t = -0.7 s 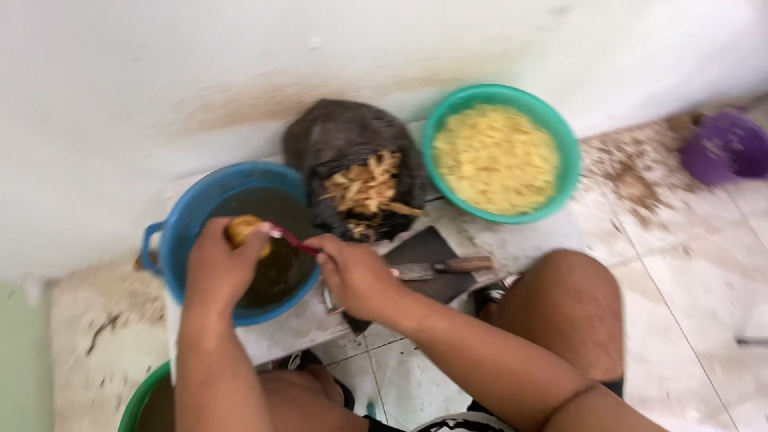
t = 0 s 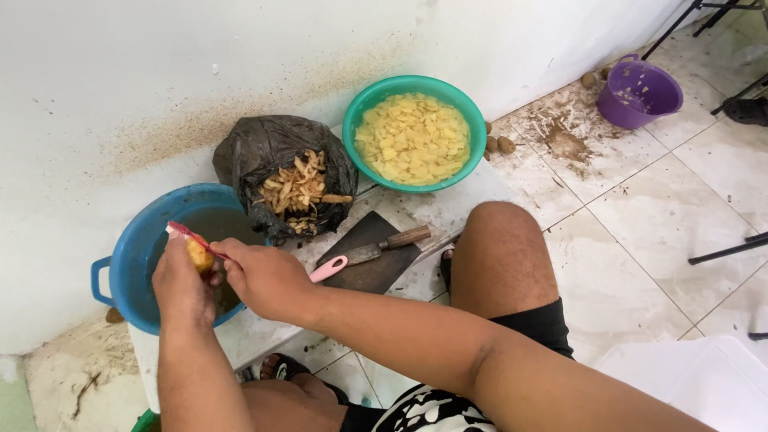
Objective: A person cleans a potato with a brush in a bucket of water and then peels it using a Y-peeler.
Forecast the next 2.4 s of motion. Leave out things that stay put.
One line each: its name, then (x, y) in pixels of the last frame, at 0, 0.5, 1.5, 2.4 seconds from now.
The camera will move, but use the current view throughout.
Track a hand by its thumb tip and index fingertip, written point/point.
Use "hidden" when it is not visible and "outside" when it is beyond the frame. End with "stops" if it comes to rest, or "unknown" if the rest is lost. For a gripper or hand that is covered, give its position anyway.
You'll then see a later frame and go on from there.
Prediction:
yellow potato: (198, 252) (185, 263) (192, 247) (182, 250)
red toothbrush: (198, 240) (206, 259) (218, 250) (223, 263)
left hand: (177, 234)/(197, 242) (156, 252)/(187, 257) (158, 236)/(194, 238) (145, 243)/(189, 242)
right hand: (232, 264)/(215, 251) (238, 278)/(221, 266) (250, 267)/(235, 257) (250, 272)/(233, 266)

